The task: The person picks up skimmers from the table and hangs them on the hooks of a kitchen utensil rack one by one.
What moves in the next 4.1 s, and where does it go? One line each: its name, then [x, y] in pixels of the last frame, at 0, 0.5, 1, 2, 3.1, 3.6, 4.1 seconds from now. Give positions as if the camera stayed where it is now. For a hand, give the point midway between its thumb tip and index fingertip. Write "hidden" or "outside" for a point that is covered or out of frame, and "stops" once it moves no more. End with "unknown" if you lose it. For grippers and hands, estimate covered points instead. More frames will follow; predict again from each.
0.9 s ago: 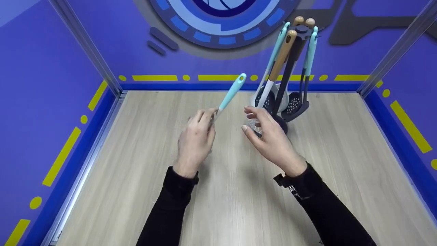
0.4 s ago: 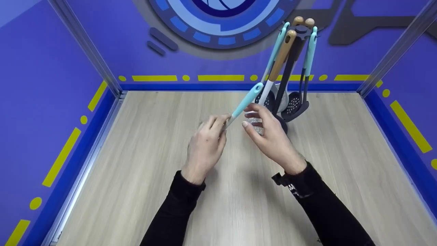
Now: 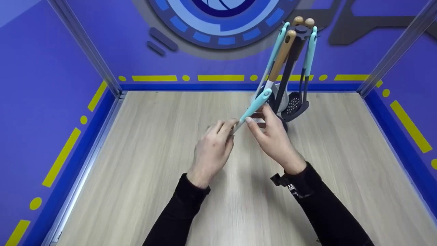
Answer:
gray skimmer with teal handle: [240, 124] [244, 123] [249, 121] [263, 112] [285, 93] [291, 89] [290, 87]
left hand: [237, 130] [243, 133] [248, 134] [226, 122] [202, 118] [199, 120] [199, 121]
right hand: [250, 116] [253, 116] [256, 113] [267, 103] [290, 80] [296, 75] [295, 74]

